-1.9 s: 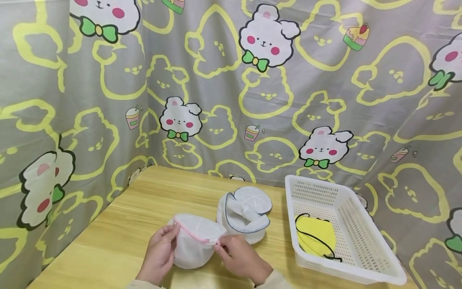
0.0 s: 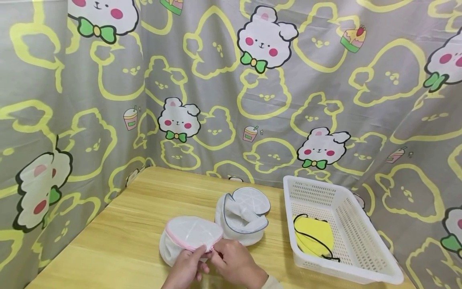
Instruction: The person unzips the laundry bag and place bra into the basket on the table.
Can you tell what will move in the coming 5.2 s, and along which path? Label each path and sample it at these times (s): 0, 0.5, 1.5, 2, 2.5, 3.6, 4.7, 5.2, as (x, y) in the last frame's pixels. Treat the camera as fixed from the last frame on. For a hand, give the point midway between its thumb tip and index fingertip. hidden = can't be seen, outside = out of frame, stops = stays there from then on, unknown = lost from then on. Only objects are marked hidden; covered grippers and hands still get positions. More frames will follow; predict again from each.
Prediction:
right hand: (215, 260) (216, 259) (221, 258) (221, 257) (223, 256) (224, 254) (214, 266) (217, 266)

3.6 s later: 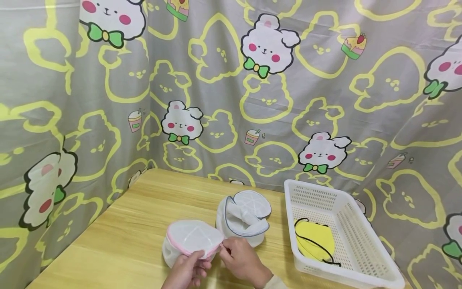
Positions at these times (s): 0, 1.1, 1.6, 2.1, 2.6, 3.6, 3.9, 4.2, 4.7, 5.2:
left hand: (208, 260) (214, 263) stops
right hand: (225, 256) (215, 268) (218, 267) (220, 266) (219, 264) (222, 262) (224, 261) (225, 259) (229, 255) (226, 258)

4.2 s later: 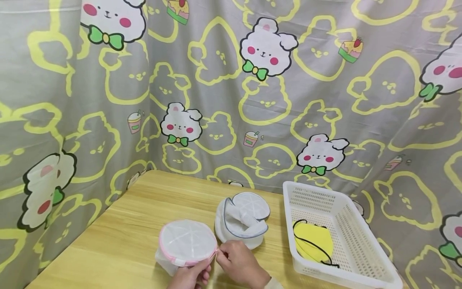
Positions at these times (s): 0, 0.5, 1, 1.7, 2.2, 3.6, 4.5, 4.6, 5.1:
right hand: (224, 261) (228, 256) (224, 259) (215, 269) (219, 265) (223, 258) stops

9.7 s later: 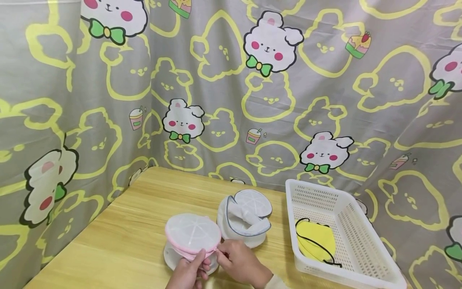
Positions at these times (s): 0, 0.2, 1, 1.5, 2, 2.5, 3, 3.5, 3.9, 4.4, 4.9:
left hand: (208, 260) (207, 260) (198, 258) (210, 263) (210, 259) (210, 260) (207, 260) (201, 261) (202, 257) (208, 258) (210, 261)

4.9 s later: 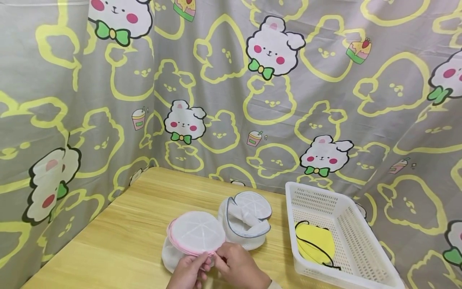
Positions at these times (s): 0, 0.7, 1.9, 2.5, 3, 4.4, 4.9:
left hand: (210, 261) (206, 260) (199, 257) (200, 259) (205, 259) unknown
right hand: (217, 264) (225, 259) (222, 262) (229, 257) (227, 253) (198, 258) (207, 253)

